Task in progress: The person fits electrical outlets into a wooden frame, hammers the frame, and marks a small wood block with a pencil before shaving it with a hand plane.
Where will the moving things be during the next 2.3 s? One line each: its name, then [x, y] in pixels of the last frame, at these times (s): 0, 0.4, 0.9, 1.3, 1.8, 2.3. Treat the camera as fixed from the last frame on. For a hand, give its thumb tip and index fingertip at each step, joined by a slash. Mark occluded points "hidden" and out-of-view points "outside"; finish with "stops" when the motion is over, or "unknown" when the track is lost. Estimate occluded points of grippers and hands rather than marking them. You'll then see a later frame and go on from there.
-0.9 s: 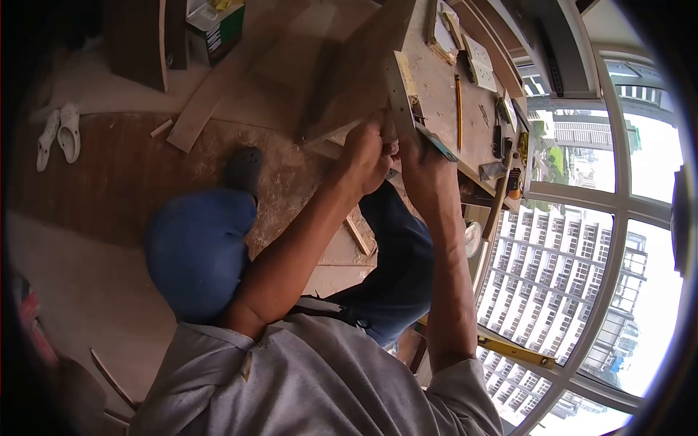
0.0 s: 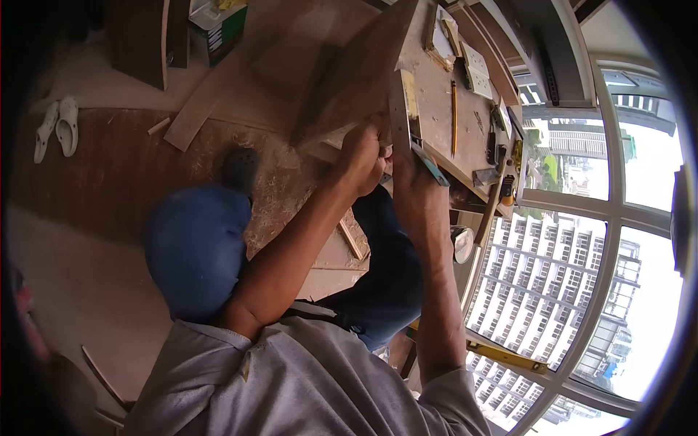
wooden hand plane: [407, 125] [404, 106] [399, 114] [404, 96] [393, 104] [394, 116]
left hand: [385, 116]/[397, 125] [385, 115]/[397, 115] [380, 109]/[392, 112] [381, 118]/[396, 120] [386, 115]/[401, 111] [394, 124]/[401, 131]
right hand: [403, 157]/[408, 155] [399, 151]/[396, 152] [386, 148]/[393, 140] [398, 137]/[396, 138] [390, 138]/[390, 132] [390, 155]/[389, 149]

